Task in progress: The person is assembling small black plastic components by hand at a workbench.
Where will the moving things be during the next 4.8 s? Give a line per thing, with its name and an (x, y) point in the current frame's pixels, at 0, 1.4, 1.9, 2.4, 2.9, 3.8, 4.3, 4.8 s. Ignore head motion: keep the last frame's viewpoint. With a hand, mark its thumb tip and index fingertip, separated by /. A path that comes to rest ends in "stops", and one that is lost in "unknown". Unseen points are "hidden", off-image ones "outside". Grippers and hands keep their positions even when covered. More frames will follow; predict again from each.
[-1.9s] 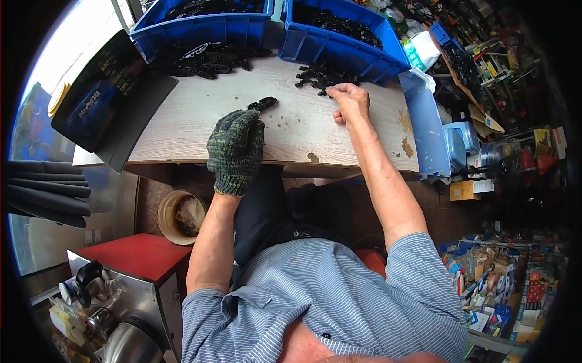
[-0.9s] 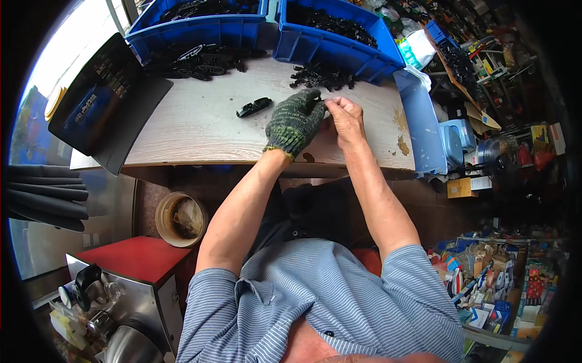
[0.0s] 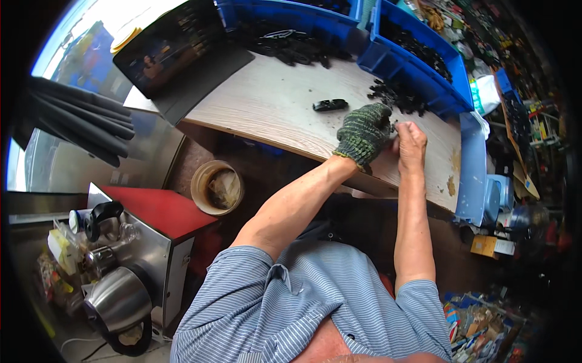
black oblong plastic housing: (330, 105) (330, 105) (334, 102) (374, 120) hidden hidden (388, 136) (409, 127)
left hand: (386, 125)/(386, 116) (393, 123)/(389, 114) (334, 104)/(323, 88) (369, 128)/(366, 119) (390, 140)/(387, 131) (384, 124)/(380, 125) (354, 107)/(354, 90) (301, 74)/(311, 67)
right hand: (398, 121)/(395, 127) (400, 123)/(399, 123) (401, 124)/(400, 125) (405, 127)/(402, 127) (397, 131)/(396, 130) (389, 126)/(388, 137) (399, 134)/(400, 148) (422, 129)/(418, 154)

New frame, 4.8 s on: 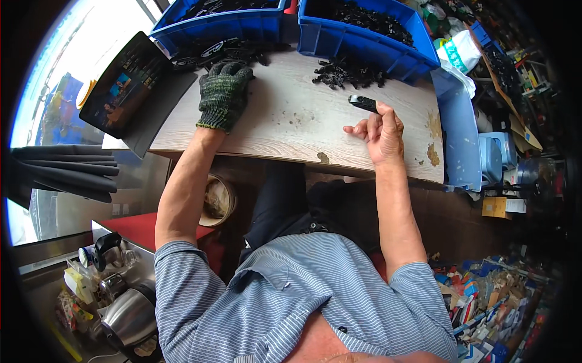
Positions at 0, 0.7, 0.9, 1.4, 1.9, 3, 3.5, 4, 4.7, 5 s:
black oblong plastic housing: hidden (297, 93) (288, 94) (272, 96) (272, 96) (299, 107) (317, 113) (315, 117) (315, 114) (320, 116)
small black plastic clip: hidden hidden hidden hidden (323, 107) (331, 104) (336, 108) hidden hidden hidden
left hand: (242, 80)/(250, 71) (288, 99)/(298, 85) (282, 97)/(283, 79) (296, 119)/(294, 106) (319, 99)/(321, 107) (301, 108)/(300, 97) (312, 120)/(311, 110) (325, 120)/(326, 111) (313, 107)/(313, 108) (320, 110)/(320, 110)
right hand: (380, 101)/(381, 130) (371, 94)/(372, 97) (343, 86)/(345, 88) (331, 89)/(336, 90) (322, 113)/(325, 111) (340, 109)/(338, 105) (341, 112)/(339, 107) (337, 115)/(337, 110) (325, 106)/(329, 118) (330, 109)/(337, 125)

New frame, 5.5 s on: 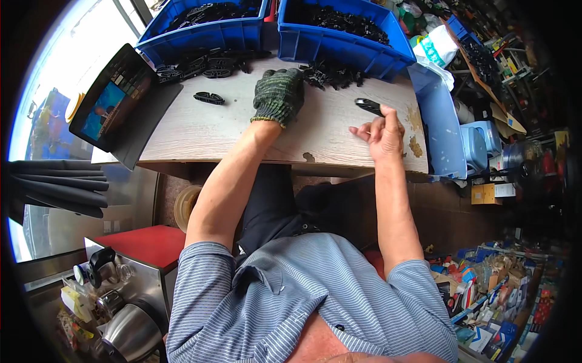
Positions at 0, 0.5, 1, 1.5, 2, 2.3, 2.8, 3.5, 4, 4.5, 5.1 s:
black oblong plastic housing: (209, 98) (209, 98) (209, 98) (224, 108) (241, 119) (265, 117) (307, 124) (309, 121) (361, 115) (399, 113) hidden
small black plastic clip: hidden (300, 91) (308, 108) (317, 115) (317, 113) (320, 109) hidden hidden hidden hidden hidden
left hand: (300, 83)/(299, 80) (296, 92)/(293, 87) (306, 109)/(305, 104) (208, 95)/(203, 97) (244, 122)/(232, 122) (264, 126)/(256, 119) (313, 128)/(310, 116) (305, 116)/(305, 120) (303, 118)/(304, 120) (305, 74)/(299, 69) (302, 93)/(302, 92)
right hand: (385, 103)/(383, 126) (373, 107)/(373, 110) (314, 110)/(313, 109) (325, 109)/(325, 111) (324, 109)/(327, 110) (330, 107)/(329, 107) (320, 117)/(319, 114) (317, 111)/(316, 116) (311, 114)/(320, 130) (413, 110)/(404, 123) (348, 101)/(348, 104)

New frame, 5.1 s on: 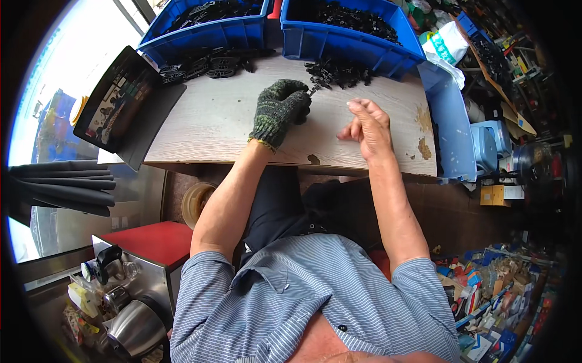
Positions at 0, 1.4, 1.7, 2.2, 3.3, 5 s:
small black plastic clip: (312, 91) (333, 111) (336, 111) (337, 111) (339, 110) hidden
left hand: (307, 93)/(307, 91) (222, 81)/(222, 66) (234, 82)/(236, 68) (245, 81)/(241, 76) (291, 113)/(289, 109) (335, 110)/(330, 113)
right hand: (354, 101)/(355, 104) (341, 108)/(340, 109) (345, 108)/(344, 110) stops

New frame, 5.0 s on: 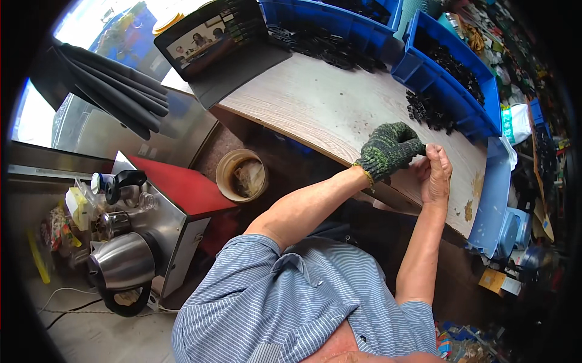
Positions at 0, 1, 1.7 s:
left hand: (422, 145)/(414, 146) (408, 127)/(409, 113) (403, 123)/(413, 115)
right hand: (431, 145)/(427, 147) (485, 176)/(473, 178) (436, 141)/(436, 149)

